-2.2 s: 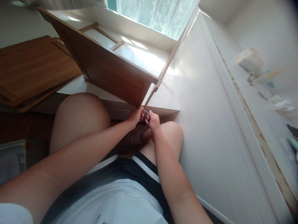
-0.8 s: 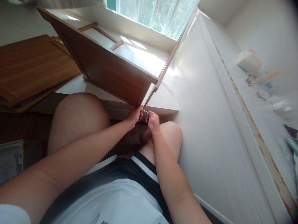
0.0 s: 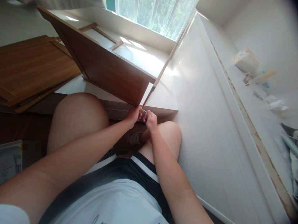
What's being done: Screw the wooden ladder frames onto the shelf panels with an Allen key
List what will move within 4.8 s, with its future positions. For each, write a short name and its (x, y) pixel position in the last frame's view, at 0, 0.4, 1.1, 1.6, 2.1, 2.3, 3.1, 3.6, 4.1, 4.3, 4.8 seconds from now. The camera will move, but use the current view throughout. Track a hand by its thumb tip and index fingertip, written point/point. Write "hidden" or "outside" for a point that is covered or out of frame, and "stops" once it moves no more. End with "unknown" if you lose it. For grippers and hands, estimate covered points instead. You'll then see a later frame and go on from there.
left hand: (141, 108)/(144, 112) (141, 108)/(144, 112) (141, 108)/(144, 112) (141, 108)/(144, 112) (141, 108)/(144, 112) (141, 108)/(144, 112) (142, 108)/(143, 112) (142, 108)/(143, 112) (142, 108)/(143, 112) (142, 108)/(144, 112) (146, 112)/(147, 114)

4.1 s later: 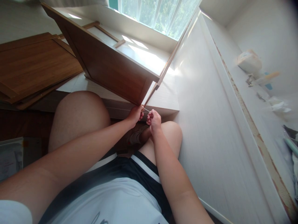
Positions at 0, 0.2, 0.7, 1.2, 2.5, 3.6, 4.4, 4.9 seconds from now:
brown wooden shelf panel: (109, 64) (110, 64) (109, 64) (109, 63) (109, 63) (109, 63) (109, 65) (109, 71)
left hand: (143, 107)/(144, 111) (143, 107)/(145, 111) (147, 111)/(148, 114) (147, 112)/(148, 114) (147, 111)/(148, 112) (146, 111)/(148, 113) (147, 110)/(147, 112) (143, 108)/(145, 110)

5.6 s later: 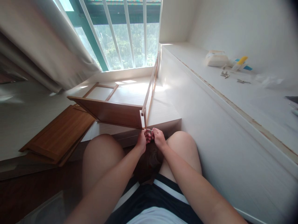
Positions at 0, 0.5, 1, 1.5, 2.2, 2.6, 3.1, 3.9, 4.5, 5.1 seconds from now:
metal Allen key: (149, 131) (151, 130) (151, 130) (150, 130) (150, 131) (150, 131) (149, 131) (151, 130) (158, 127) (157, 127)
brown wooden shelf panel: (113, 114) (114, 115) (115, 117) (113, 116) (113, 116) (112, 117) (111, 115) (113, 115) (109, 113) (103, 106)
wooden ladder frame: (152, 91) (151, 93) (150, 95) (149, 94) (149, 94) (149, 94) (149, 94) (150, 93) (148, 92) (159, 89)
left hand: (146, 130)/(150, 131) (148, 131)/(150, 131) (148, 130)/(150, 132) (147, 130)/(149, 132) (147, 131)/(149, 133) (147, 131)/(149, 134) (145, 131)/(147, 132) (147, 130)/(149, 132) (143, 129)/(147, 133) (144, 116)/(142, 113)
right hand: (153, 128)/(153, 136) (154, 127)/(155, 135) (155, 127)/(155, 135) (154, 127)/(155, 134) (154, 128)/(155, 136) (154, 129)/(155, 136) (152, 130)/(153, 136) (154, 128)/(155, 136) (159, 125)/(157, 133) (159, 126)/(156, 132)

